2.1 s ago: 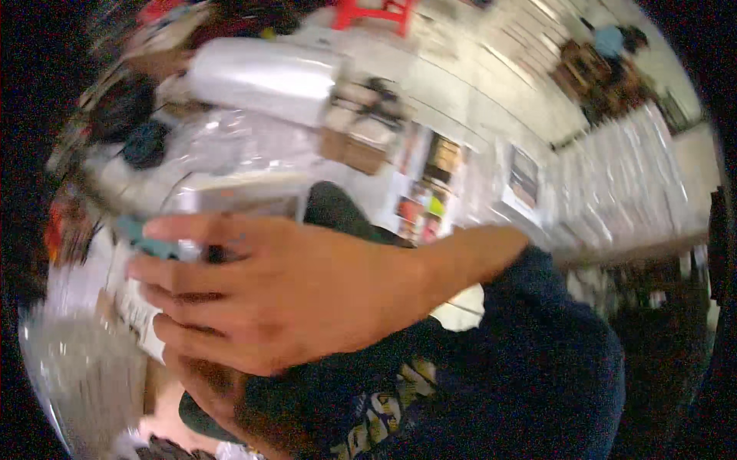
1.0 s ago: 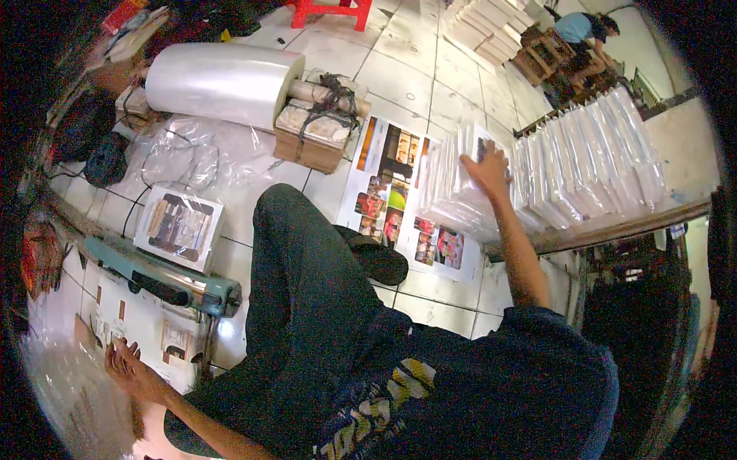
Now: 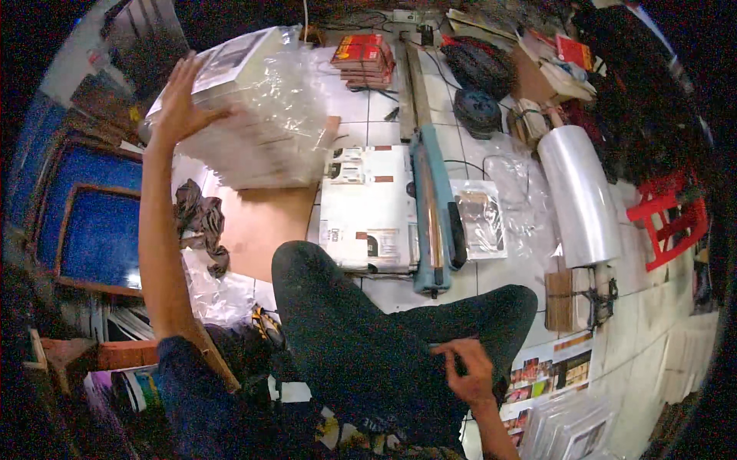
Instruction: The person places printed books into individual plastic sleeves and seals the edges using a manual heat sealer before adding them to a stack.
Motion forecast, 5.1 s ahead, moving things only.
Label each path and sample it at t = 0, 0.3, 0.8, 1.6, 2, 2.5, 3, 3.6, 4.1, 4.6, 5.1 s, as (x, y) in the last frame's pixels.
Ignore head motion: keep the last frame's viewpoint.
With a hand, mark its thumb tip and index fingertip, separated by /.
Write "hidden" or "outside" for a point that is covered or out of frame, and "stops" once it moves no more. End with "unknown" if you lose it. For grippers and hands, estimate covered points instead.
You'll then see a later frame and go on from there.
white book in plastic sleeve: (184, 78) (182, 88) (183, 123) (251, 257) (314, 293) (395, 212) (398, 208) (398, 205) (378, 191) (499, 254) (560, 372)
white book in plastic sleeve: (230, 60) (243, 64) (260, 95) (361, 250) (425, 322) (487, 213) (484, 210) stops
left hand: (230, 103)/(211, 55) (227, 119)/(222, 83) (235, 155)/(233, 120) (214, 250)/(222, 240) (296, 275)/(298, 269) (379, 198)/(381, 206) (383, 197)/(384, 202) (384, 197)/(383, 204) (355, 190)/(356, 183) (414, 244)/(409, 214) (361, 180)/(360, 170)
right hand: (453, 353)/(454, 348) (372, 341)/(369, 331) (266, 91)/(275, 92) (392, 257)/(387, 243) (439, 329)/(440, 325) (499, 215)/(500, 213) (494, 201)/(508, 197) (443, 233)/(467, 220) (448, 225)/(461, 216) (496, 283)/(516, 254) (558, 385)/(561, 390)

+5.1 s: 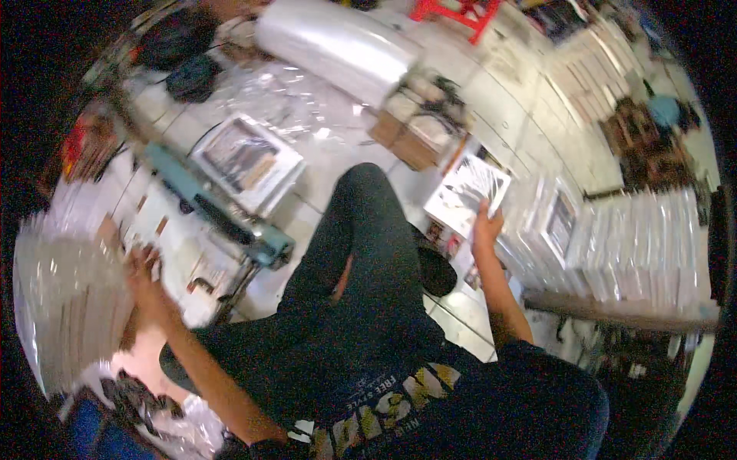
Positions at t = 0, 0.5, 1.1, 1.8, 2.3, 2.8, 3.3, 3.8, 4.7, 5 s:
white book in plastic sleeve: (469, 193) (433, 224) stops
white book in plastic sleeve: (243, 159) (243, 159) (308, 137) (383, 242) (381, 218) (272, 264) (192, 230) (196, 230) (141, 241) (122, 241)
left hand: (143, 257)/(140, 247) (181, 251)/(178, 248) (331, 240)/(299, 224) (309, 226)/(328, 228) (354, 274)/(362, 291) (265, 268)/(257, 264) (181, 237)/(184, 235) (183, 238)/(183, 235) (125, 267)/(120, 266) (111, 283)/(107, 268)
right hand: (482, 200)/(489, 199) (309, 164)/(328, 152) (363, 137)/(368, 120) (437, 210)/(426, 173) (436, 199)/(429, 191) (340, 227)/(333, 230) (259, 199)/(253, 198) (209, 194)/(217, 166) (224, 182)/(226, 174) (260, 223)/(241, 167)

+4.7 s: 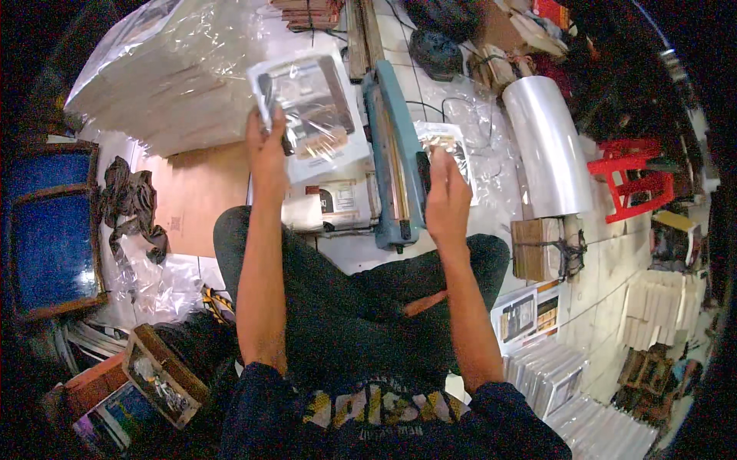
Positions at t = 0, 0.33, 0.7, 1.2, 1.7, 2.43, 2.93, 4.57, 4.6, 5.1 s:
white book in plastic sleeve: (311, 113) (304, 94) (310, 97) (448, 153) (537, 313) (519, 323) stops
white book in plastic sleeve: (106, 46) (106, 46) (106, 46) (106, 46) (106, 46) (106, 46) (106, 46) (152, 169) (156, 209) (217, 304)
white book in plastic sleeve: (154, 16) (154, 16) (154, 16) (154, 16) (154, 16) (154, 16) (154, 16) (80, 130) (75, 144) (303, 291)
left hand: (286, 114)/(272, 106) (265, 107)/(268, 94) (298, 111)/(269, 93) (435, 184)/(454, 107) (464, 168)/(469, 113) unknown
right hand: (442, 161)/(436, 154) (417, 208)/(444, 160) (452, 169)/(452, 162) (509, 285)/(565, 264) (539, 334)/(550, 333) (653, 306)/(664, 282) unknown

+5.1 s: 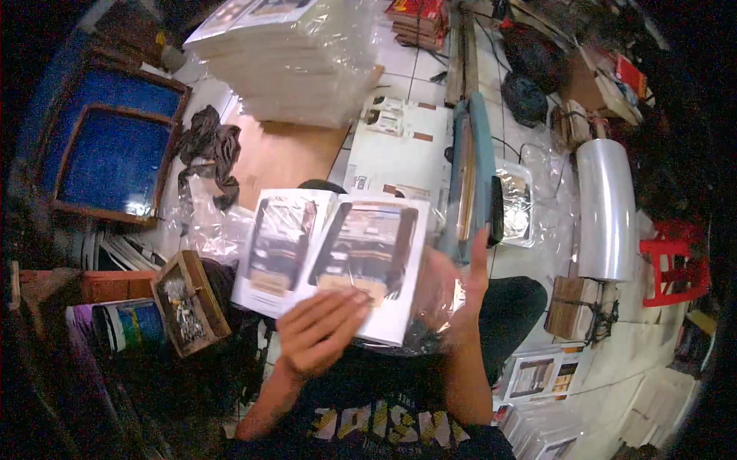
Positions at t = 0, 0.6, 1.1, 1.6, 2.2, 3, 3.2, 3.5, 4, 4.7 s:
white book in plastic sleeve: (280, 250) (302, 274) (346, 276) (430, 175) (433, 173) (433, 177) (434, 171) (432, 140) (551, 306) (541, 368)
white book in plastic sleeve: (363, 262) (389, 273) (446, 316) (514, 203) (514, 192) stops
left hand: (352, 320)/(361, 312) (269, 261)/(277, 256) (329, 258)/(327, 258) (418, 156)/(410, 170) (419, 155)/(412, 165) (421, 156)/(404, 156) (418, 151)/(406, 144) (402, 125)/(404, 117) (438, 169)/(450, 149) (390, 135)/(397, 133)
right hand: (474, 235)/(408, 235) (411, 274)/(408, 253) (458, 322)/(462, 310) (528, 205)/(525, 205) (534, 183)/(545, 187) (476, 210)/(498, 202) (475, 209)/(497, 202) (499, 189)/(511, 183) (581, 341)/(586, 332) (553, 358)/(556, 359)

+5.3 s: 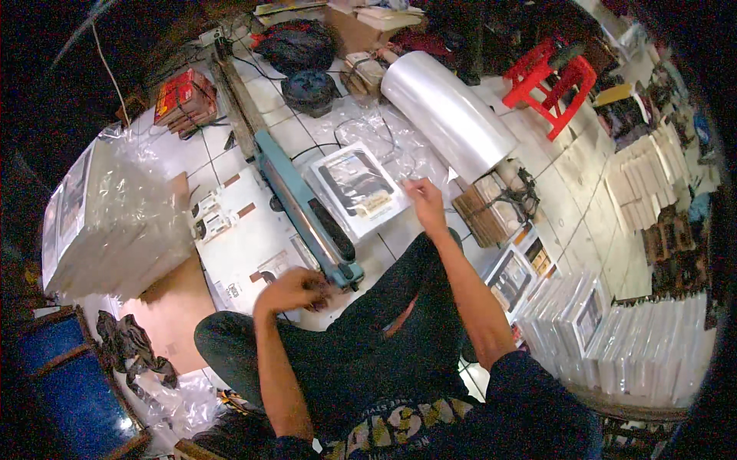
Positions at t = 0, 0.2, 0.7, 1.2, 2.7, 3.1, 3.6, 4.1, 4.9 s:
white book in plastic sleeve: (360, 187) (383, 191) (443, 283) (422, 311) (278, 228) (276, 229) (230, 216) (209, 207) (266, 218)
left hand: (330, 291)/(325, 294) (388, 305)/(380, 295) (407, 280)/(415, 276) (397, 308)/(394, 296) (259, 220)/(259, 223) (258, 220)/(260, 224) (206, 215)/(205, 214) (179, 224)/(192, 204) (265, 232)/(229, 205)
right hand: (406, 186)/(407, 187) (424, 190)/(425, 192) (488, 270)/(492, 258) (450, 238)/(448, 237) (320, 194)/(330, 177) (327, 224)/(339, 205) (337, 198)/(336, 186) (345, 250)/(353, 216) (423, 194)/(433, 164)

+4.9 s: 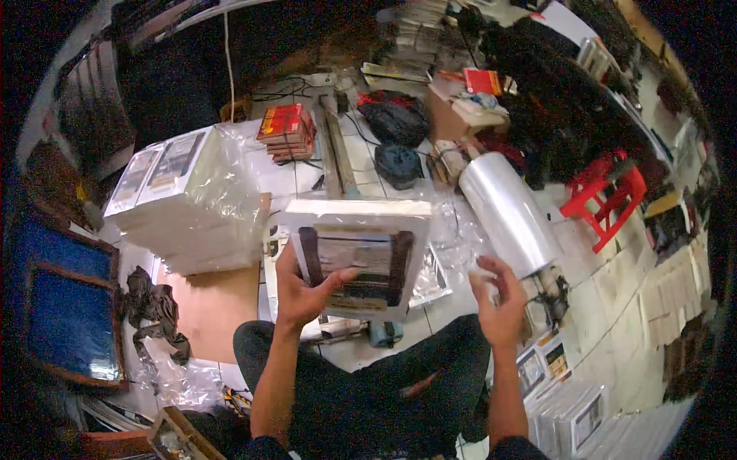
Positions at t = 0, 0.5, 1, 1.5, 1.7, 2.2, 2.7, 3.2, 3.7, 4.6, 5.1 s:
white book in plastic sleeve: (357, 260) (466, 362) (530, 380) (518, 382) (517, 380) (570, 394) (605, 417) (608, 415) (610, 410) hidden hidden
left hand: (349, 270)/(325, 239) (436, 363)/(468, 323) (533, 360)/(520, 353) (512, 373)/(499, 368) (509, 366)/(491, 364) (554, 393)/(542, 380) (599, 412)/(574, 400) (604, 409)/(597, 390) (533, 363)/(529, 375) (213, 216)/(188, 178) (167, 219)/(163, 186)
right hand: (474, 280)/(487, 257) (476, 380)/(489, 338) (529, 394)/(530, 398) (513, 394)/(507, 396) (517, 393)/(505, 391) (561, 428)/(564, 424) (567, 446)/(614, 417) (565, 448)/(614, 410) (587, 397)/(628, 387) (462, 377)/(468, 362) (377, 386)/(375, 369)

